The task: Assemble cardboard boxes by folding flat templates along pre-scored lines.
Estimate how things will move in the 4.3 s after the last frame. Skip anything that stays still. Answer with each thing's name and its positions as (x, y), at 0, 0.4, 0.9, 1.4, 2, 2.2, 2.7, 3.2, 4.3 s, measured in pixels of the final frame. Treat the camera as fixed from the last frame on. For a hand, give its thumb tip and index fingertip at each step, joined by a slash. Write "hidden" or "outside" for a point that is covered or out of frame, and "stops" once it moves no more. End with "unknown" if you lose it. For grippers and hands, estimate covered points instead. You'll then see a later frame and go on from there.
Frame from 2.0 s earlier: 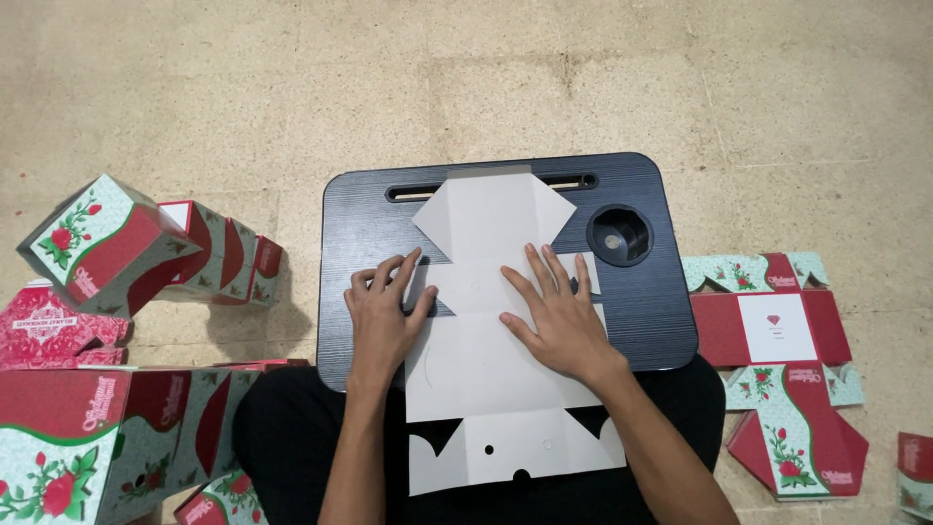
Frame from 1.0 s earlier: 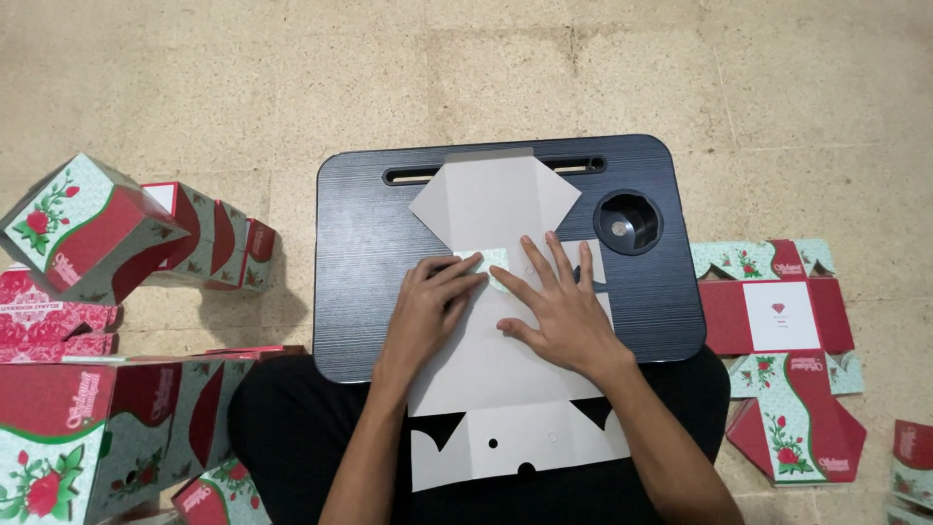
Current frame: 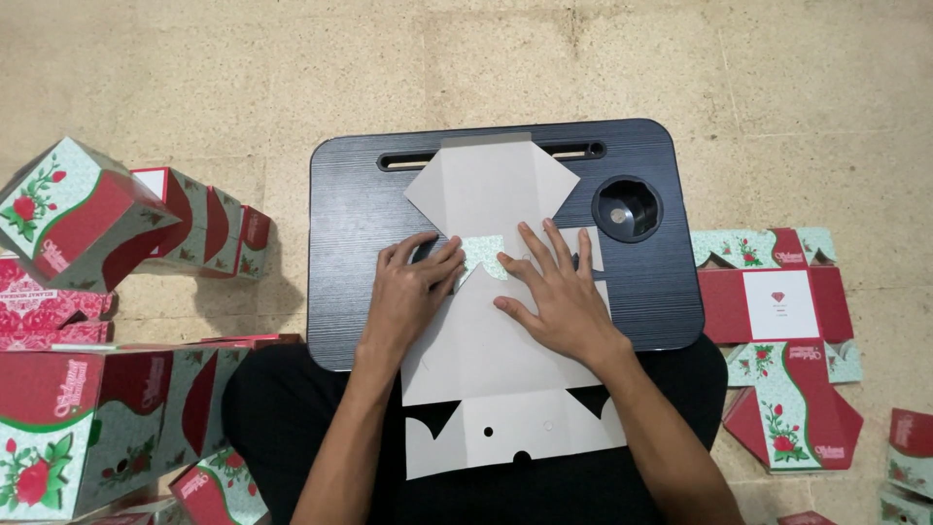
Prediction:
flat die-cut cardboard box template with red and green floral print: (501, 292) (500, 290) (500, 290) (497, 291) (493, 279) (487, 267) (489, 266) (497, 257) (492, 256)
left hand: (460, 270)/(467, 255) (467, 285)/(467, 261) (462, 283)/(468, 259) (467, 294)/(459, 228) (443, 297)/(409, 269) (458, 305)/(411, 262) (544, 362)/(543, 299) (548, 345)/(552, 286) (539, 334)/(526, 271)
right hand: (493, 301)/(500, 263) (493, 301)/(503, 265) (495, 298)/(503, 264) (499, 293)/(511, 244) (496, 280)/(507, 227) (491, 268)/(502, 216) (588, 235)/(576, 223) (610, 252)/(607, 271) (540, 340)/(539, 275)

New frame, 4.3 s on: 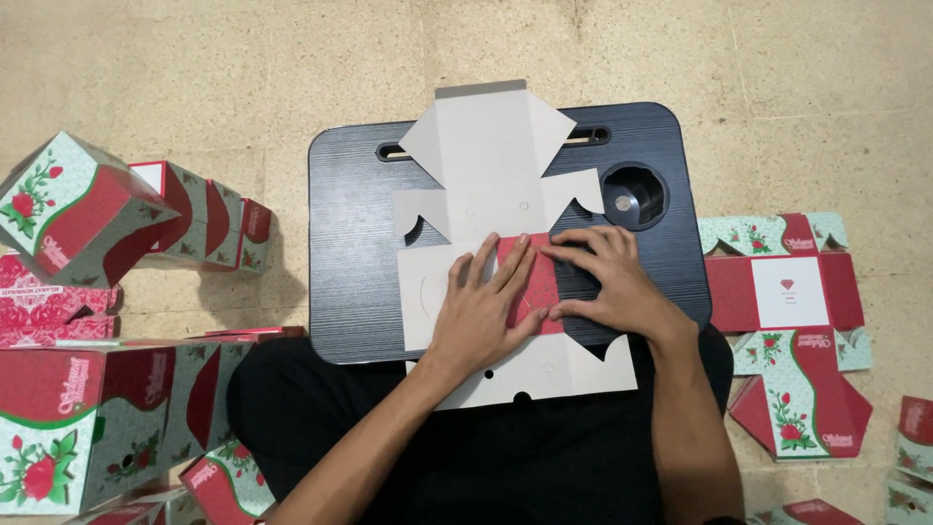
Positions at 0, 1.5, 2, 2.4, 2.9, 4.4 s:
left hand: (548, 314)/(534, 251) (524, 289)/(530, 249) (523, 296)/(530, 253) (472, 287)/(483, 224) (475, 280)/(483, 222) (392, 328)/(393, 305)
right hand: (548, 320)/(546, 255) (545, 313)/(556, 230) (550, 335)/(556, 270) (500, 392)/(467, 365) (507, 339)/(496, 299) (500, 315)/(505, 289)

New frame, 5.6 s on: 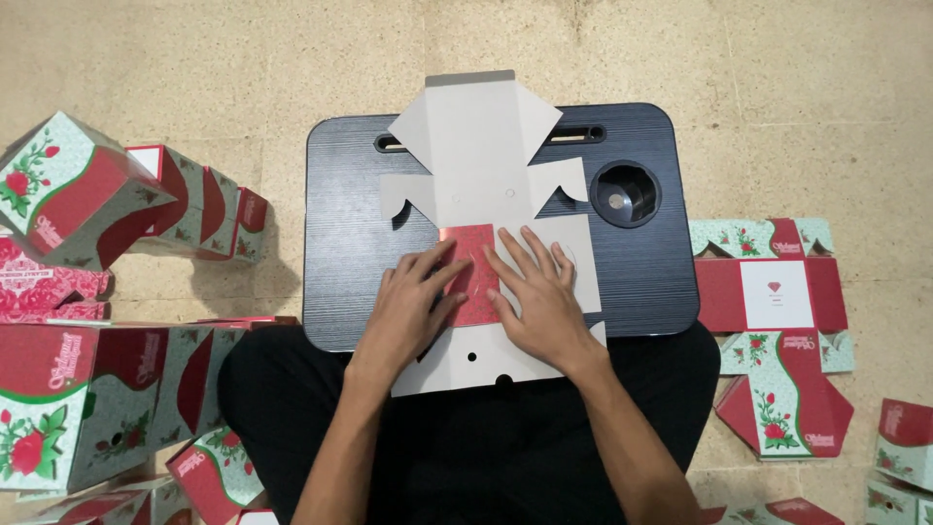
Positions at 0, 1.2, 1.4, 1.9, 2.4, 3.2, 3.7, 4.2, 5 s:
left hand: (463, 299)/(470, 264) (465, 328)/(460, 252) (462, 310)/(461, 254) (439, 273)/(460, 249) (438, 255)/(454, 230) (467, 321)/(454, 223) (462, 335)/(454, 229) (495, 353)/(504, 304) (455, 332)/(437, 312)
right hand: (490, 293)/(481, 251) (487, 282)/(483, 249) (487, 282)/(482, 248) (487, 284)/(482, 249) (487, 285)/(482, 248) (489, 284)/(484, 248) (520, 269)/(504, 240) (526, 264)/(512, 265) (611, 218)/(556, 226)

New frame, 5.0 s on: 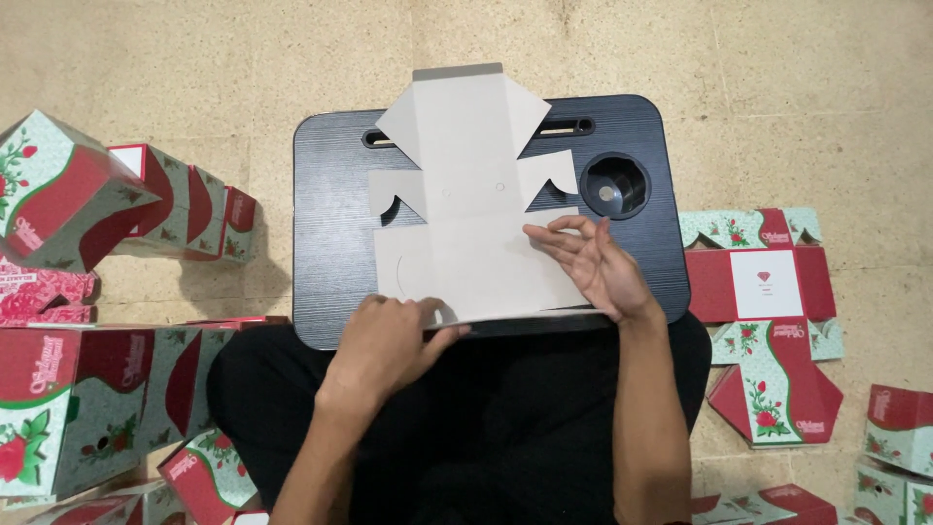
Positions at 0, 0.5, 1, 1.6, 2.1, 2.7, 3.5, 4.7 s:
flat die-cut cardboard box template with red and green floral print: (477, 219) (479, 219) (474, 220) (472, 223) (477, 221) (477, 225) (480, 223) (491, 238)
left hand: (456, 332)/(436, 312) (454, 298)/(449, 252) (459, 311)/(463, 274) (457, 316)/(460, 269) (475, 314)/(466, 262) (505, 313)/(481, 254) (503, 315)/(491, 244) (466, 336)/(499, 289)
right hand: (609, 214)/(553, 223) (527, 287)/(540, 258) (519, 315)/(529, 237) (454, 329)/(453, 238) (523, 316)/(532, 243) (526, 318)/(525, 258) (529, 315)/(526, 258) (548, 316)/(565, 316)

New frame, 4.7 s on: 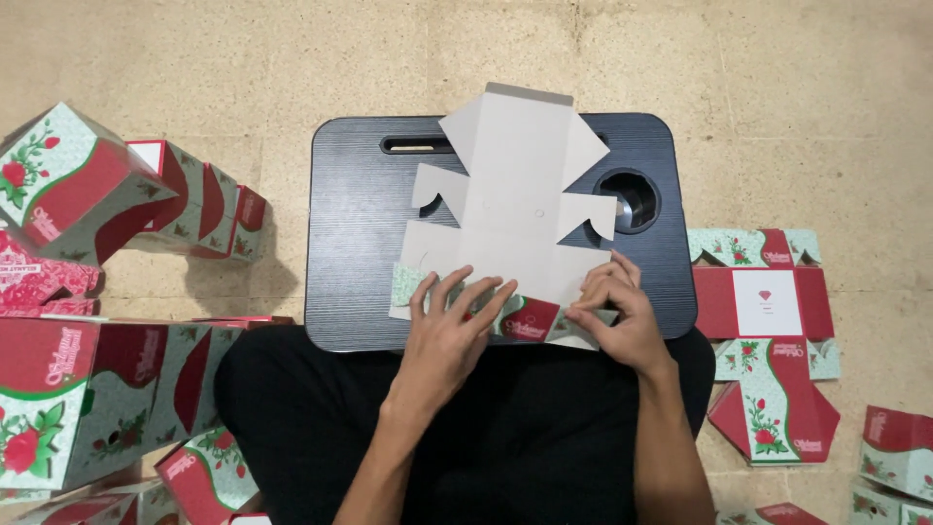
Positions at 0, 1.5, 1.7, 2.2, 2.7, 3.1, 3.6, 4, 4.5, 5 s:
flat die-cut cardboard box template with red and green floral print: (509, 236) (557, 236) (555, 235) (557, 239) (557, 232) (554, 229) (553, 228) (558, 246) (560, 239) (559, 231)
left hand: (482, 331)/(518, 285) (434, 277)/(421, 246) (433, 276)/(431, 257) (431, 271)/(434, 259) (429, 270)/(430, 258) (431, 270)/(431, 259) (430, 272)/(431, 263) (431, 271)/(433, 259) (433, 275)/(430, 264) (441, 281)/(447, 252)
right hand: (562, 313)/(579, 314) (479, 263)/(492, 214) (476, 268)/(492, 214) (462, 286)/(473, 229) (461, 287)/(466, 227) (463, 289)/(467, 211) (430, 290)/(431, 200) (425, 295)/(420, 203) (456, 292)/(450, 203) (461, 292)/(444, 200)

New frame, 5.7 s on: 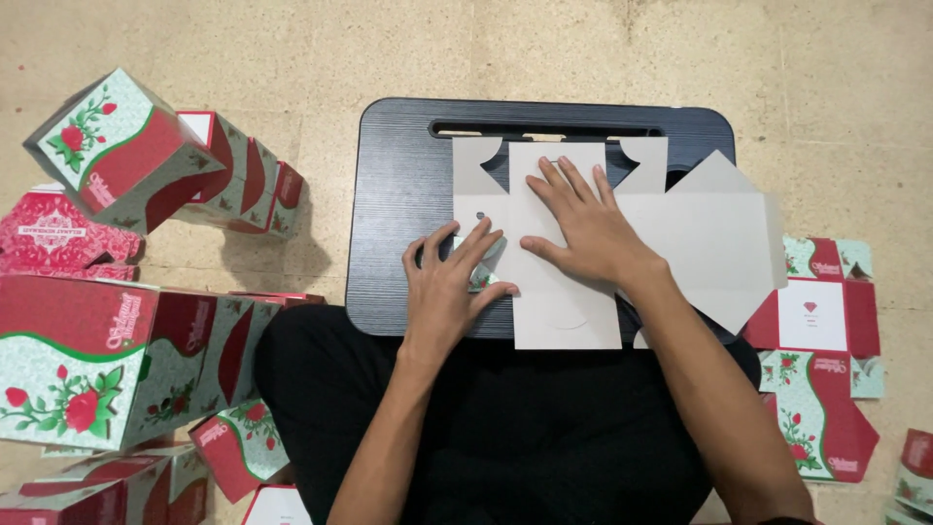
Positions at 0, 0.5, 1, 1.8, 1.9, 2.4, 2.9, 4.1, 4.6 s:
left hand: (516, 289)/(499, 231) (532, 404)/(513, 341) (505, 199)/(493, 141) (523, 298)/(489, 229) (519, 291)/(487, 230) (515, 285)/(488, 237) (512, 300)/(490, 235) (517, 286)/(496, 229) (501, 298)/(518, 255)
right hand: (520, 243)/(526, 180) (523, 233)/(526, 182) (524, 229)/(524, 180) (518, 226)/(522, 180) (513, 209)/(523, 177) (491, 194)/(506, 105) (482, 194)/(496, 111) (490, 189)/(501, 115) (629, 349)/(635, 274)

